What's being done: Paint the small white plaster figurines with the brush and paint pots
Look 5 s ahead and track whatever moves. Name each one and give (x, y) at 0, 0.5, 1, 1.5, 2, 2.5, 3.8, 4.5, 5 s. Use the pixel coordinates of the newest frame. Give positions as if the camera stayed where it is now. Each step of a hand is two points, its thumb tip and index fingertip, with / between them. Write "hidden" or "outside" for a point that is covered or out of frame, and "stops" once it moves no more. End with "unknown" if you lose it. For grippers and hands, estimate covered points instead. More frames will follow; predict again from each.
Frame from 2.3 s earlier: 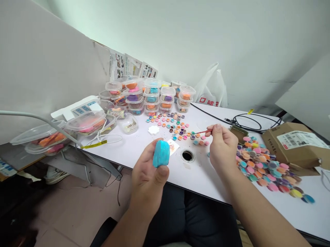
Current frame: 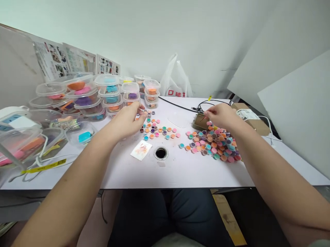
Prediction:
thin red paintbrush: (205, 115) (205, 121) (202, 117) (207, 117) (205, 118) (149, 141) (150, 148) (160, 136) (160, 140)
left hand: (146, 116)/(144, 113) (132, 153)/(125, 163) (138, 155)/(139, 150) (141, 156)/(142, 147) (138, 151)/(139, 142) (139, 154)/(141, 149) (138, 155)/(142, 150) (139, 154)/(142, 154) (120, 136)/(118, 132)
right hand: (206, 114)/(207, 121) (202, 119)/(205, 123) (201, 116)/(206, 117) (206, 118)/(207, 119) (205, 117)/(207, 119) (150, 142)/(147, 143) (153, 143)/(155, 150) (159, 133)/(161, 136) (160, 132)/(165, 137)

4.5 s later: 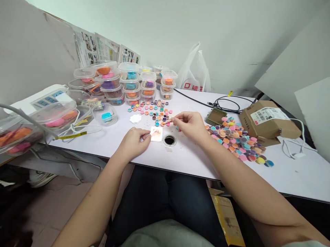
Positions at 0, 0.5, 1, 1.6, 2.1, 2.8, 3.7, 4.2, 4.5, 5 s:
thin red paintbrush: (171, 121) (170, 125) (172, 124) (177, 119) (176, 122) (178, 122) (179, 122) (179, 121) (181, 118) (190, 115)
white flower-shaped plaster figurine: (136, 119) (136, 119) (136, 119) (155, 133) (159, 135) (158, 147) (153, 131) stops
paint-stained white tissue pad: (156, 134) (155, 131) (155, 131) (155, 131) (155, 131) (155, 131) (138, 123) stops
left hand: (149, 136)/(152, 137) (134, 118)/(133, 114) (141, 123)/(131, 117) (159, 140)/(153, 130) (160, 140)/(156, 128) (160, 154)/(159, 140) (156, 133)/(151, 129) unknown
right hand: (170, 118)/(172, 122) (171, 117)/(175, 124) (174, 112)/(179, 126) (180, 106)/(183, 120) (177, 108)/(179, 120) (180, 107)/(180, 121) (180, 106)/(182, 121) (180, 105)/(183, 120) (183, 104)/(186, 115) (202, 100)/(199, 113)

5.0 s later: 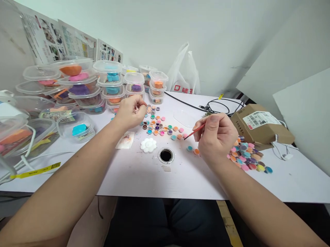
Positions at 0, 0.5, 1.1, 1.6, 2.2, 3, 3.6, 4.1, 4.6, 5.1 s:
thin red paintbrush: (196, 130) (183, 127) (172, 129) (167, 130) (164, 131) (158, 137) stops
left hand: (145, 108)/(145, 108) (150, 109)/(137, 116) (148, 118)/(147, 119) (148, 123)/(150, 121) (137, 140)/(142, 132) (143, 152)/(152, 142) (144, 151)/(149, 146) (144, 152)/(152, 144) (143, 153)/(153, 140) (143, 152)/(153, 141)
right hand: (212, 112)/(206, 126) (189, 114)/(189, 123) (172, 126)/(175, 128) (166, 128)/(169, 130) (163, 124)/(169, 129) (159, 128)/(164, 136) stops

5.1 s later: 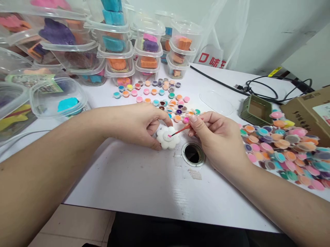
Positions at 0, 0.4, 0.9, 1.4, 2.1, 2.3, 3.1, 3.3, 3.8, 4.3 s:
thin red paintbrush: (183, 129) (183, 129) (184, 128) (184, 128) (208, 113) (202, 117) (186, 129) (187, 129) (186, 129) (207, 112)
left hand: (160, 147)/(172, 130) (159, 148)/(172, 130) (160, 148)/(169, 133) (160, 149)/(171, 131) (162, 152)/(171, 126) (168, 154)/(167, 129) (162, 148)/(172, 137) (161, 148)/(171, 137) (162, 149)/(173, 134) (164, 150)/(175, 131)
right hand: (189, 114)/(193, 127) (189, 113)/(193, 126) (189, 115)/(190, 125) (189, 114)/(190, 124) (218, 99)/(220, 108) (208, 105)/(206, 114) (193, 115)/(191, 124) (194, 114)/(191, 124) (192, 114)/(190, 123) (216, 101)/(214, 106)

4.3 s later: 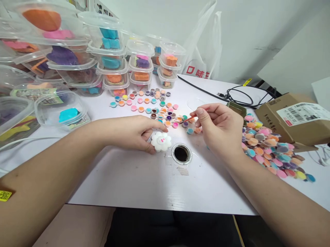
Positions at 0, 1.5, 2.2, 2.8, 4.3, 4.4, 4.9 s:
thin red paintbrush: (190, 118) (170, 132) (171, 131) (172, 133) (173, 131) (174, 130) (179, 125)
left hand: (156, 152)/(166, 135) (157, 153)/(165, 135) (157, 154)/(165, 136) (157, 155)/(157, 136) (162, 152)/(154, 136) stops
right hand: (194, 109)/(195, 113) (175, 121)/(174, 127) (175, 120)/(174, 125) (175, 122)/(174, 126) (177, 120)/(178, 124) (178, 120)/(178, 124) (185, 115)/(184, 119)

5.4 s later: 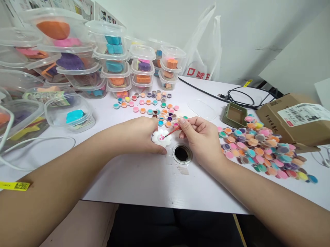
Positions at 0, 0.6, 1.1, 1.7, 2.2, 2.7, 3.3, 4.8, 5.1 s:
thin red paintbrush: (174, 130) (172, 128) (172, 128) (172, 128) (171, 131) (171, 132) (184, 125) (180, 133) (177, 132)
left hand: (169, 154)/(155, 138) (169, 151)/(156, 138) (169, 152)/(156, 139) (169, 151)/(154, 138) (167, 154)/(154, 138) (166, 155)/(154, 138) (157, 148)/(154, 135) (160, 152)/(153, 137) (162, 153)/(153, 137)
right hand: (179, 117)/(180, 127) (177, 115)/(178, 124) (176, 115)/(178, 125) (176, 115)/(178, 124) (173, 117)/(176, 128) (174, 118)/(177, 129) (192, 111)/(193, 121) (186, 117)/(188, 128) (181, 118)/(183, 129)

